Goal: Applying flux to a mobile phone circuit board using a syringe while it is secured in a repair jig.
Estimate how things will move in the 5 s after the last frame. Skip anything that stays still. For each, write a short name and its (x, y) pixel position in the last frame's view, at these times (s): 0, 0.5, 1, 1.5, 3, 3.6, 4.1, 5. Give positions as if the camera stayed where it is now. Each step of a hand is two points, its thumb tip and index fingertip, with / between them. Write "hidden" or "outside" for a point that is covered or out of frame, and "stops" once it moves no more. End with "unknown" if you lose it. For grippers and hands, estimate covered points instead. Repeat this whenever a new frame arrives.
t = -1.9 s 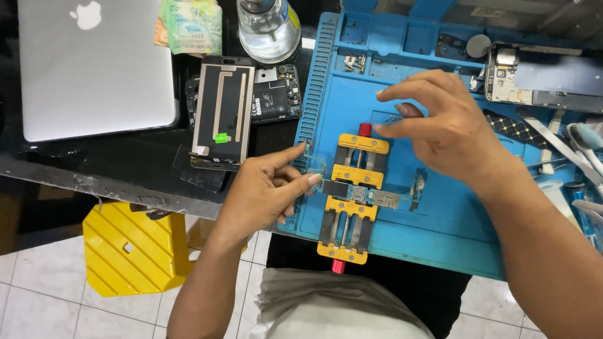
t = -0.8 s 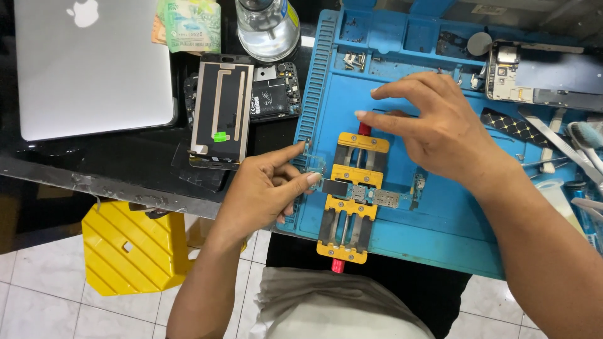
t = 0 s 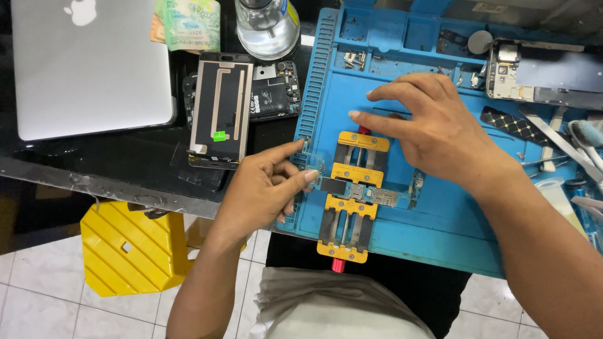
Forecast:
teal phone circuit board: (358, 192) (349, 189) (346, 189) (345, 190) (346, 189) (346, 190) (344, 189) (339, 188)
left hand: (313, 175)/(307, 138) (306, 173)/(301, 141) (302, 174)/(297, 139) (301, 173)/(298, 142) (302, 173)/(299, 142) (301, 172)/(300, 143) (297, 170)/(296, 140) (292, 167)/(292, 137)
right hand: (396, 116)/(359, 116) (391, 117)/(364, 119) (387, 118)/(366, 118) (391, 116)/(362, 119) (387, 118)/(357, 121) (373, 116)/(361, 118) (384, 118)/(364, 120) (377, 118)/(366, 118)

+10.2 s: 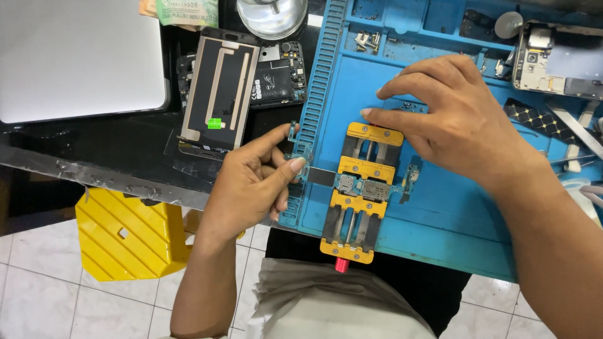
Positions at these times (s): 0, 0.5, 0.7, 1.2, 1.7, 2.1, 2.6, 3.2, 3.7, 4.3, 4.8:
left hand: (301, 164)/(298, 124) (301, 164)/(298, 123) (301, 164)/(298, 123) (303, 162)/(297, 125) (305, 162)/(296, 126) (305, 161)/(298, 126) (306, 161)/(298, 126) (309, 162)/(301, 127) (313, 167)/(301, 127) stops
right hand: (399, 110)/(371, 114) (396, 104)/(379, 117) (395, 103)/(373, 114) (390, 107)/(375, 97) (368, 109)/(375, 115) (364, 110)/(376, 119) (370, 110)/(385, 101) (368, 110)/(385, 102) (375, 106)/(380, 109) (367, 111)/(383, 122) (375, 111)/(377, 122)

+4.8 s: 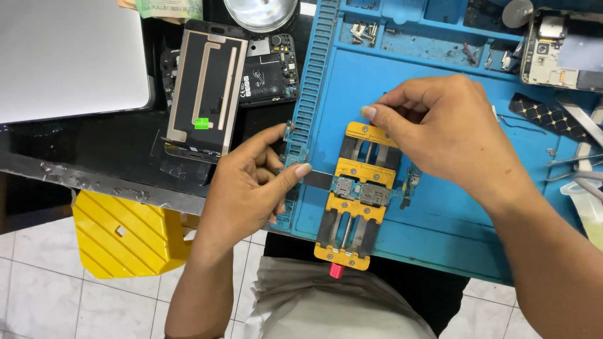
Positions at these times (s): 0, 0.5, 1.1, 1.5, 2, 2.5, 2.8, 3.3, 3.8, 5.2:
left hand: (304, 170)/(294, 126) (303, 170)/(292, 127) (304, 170)/(293, 126) (303, 169)/(291, 121) (304, 169)/(291, 121) (303, 169)/(292, 123) (303, 170)/(289, 123) (303, 170)/(290, 122) (302, 170)/(291, 123) (360, 111)/(377, 88)
right hand: (368, 111)/(370, 122) (371, 113)/(365, 117) (367, 112)/(380, 116) (387, 112)/(366, 113) (418, 103)/(375, 113) (400, 106)/(372, 117) (419, 117)/(369, 114) (407, 112)/(369, 115) (410, 111)/(368, 114) (408, 262)/(415, 238)

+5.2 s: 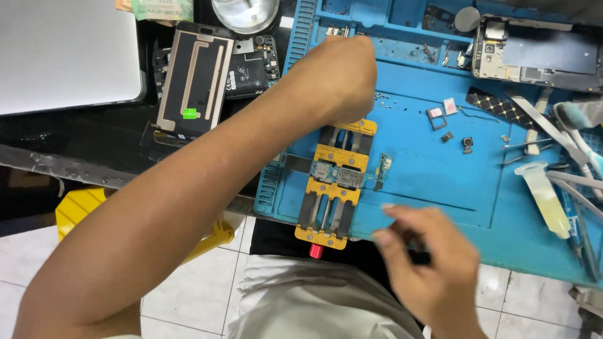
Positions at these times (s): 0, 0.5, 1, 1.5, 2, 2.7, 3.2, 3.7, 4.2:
yellow repair jig with red knobs: (336, 182) (336, 183) (335, 186) (335, 185) (338, 186) (338, 182) (364, 190) (365, 192) (371, 193)
teal phone circuit board: (326, 172) (326, 172) (326, 172) (326, 172) (326, 172) (327, 176) (348, 188) (350, 190) (357, 189)
left hand: (340, 99)/(355, 80) (370, 112)/(349, 110) (374, 117)/(338, 106) (360, 115)/(351, 97) (349, 105)/(358, 97) (330, 252)/(331, 239) (377, 261)/(380, 249) (375, 287)/(375, 262) (330, 169)/(325, 121)
right hand: (385, 231)/(391, 209) (309, 274)/(293, 258) (310, 262)/(290, 253) (310, 260)/(291, 258) (302, 291)/(288, 263) (422, 289)/(412, 265) (391, 275)/(374, 262) (380, 273)/(369, 250) (391, 264)/(373, 267)

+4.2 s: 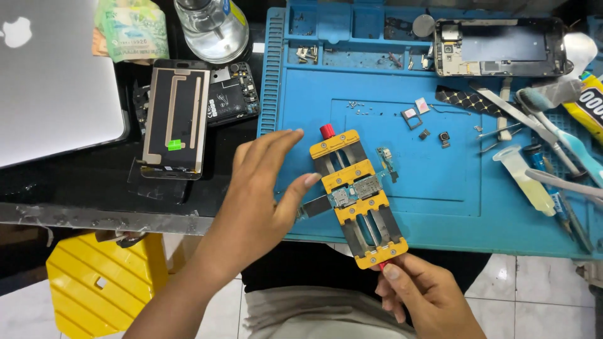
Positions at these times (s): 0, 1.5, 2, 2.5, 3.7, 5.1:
syringe of yellowish flux: (526, 181) (526, 181) (526, 181) (526, 181) (326, 192) (280, 146)
slim metal hand tool: (578, 229) (578, 229) (578, 229) (578, 229) hidden (583, 195)
blue precision screwdriver: (555, 195) (555, 195) (555, 195) (555, 195) (544, 180) (521, 204)
left hand: (312, 181)/(301, 136) (282, 204)/(260, 173) (271, 191)/(260, 169) (269, 196)/(261, 173) (332, 182)/(348, 164) (263, 102)/(287, 96)

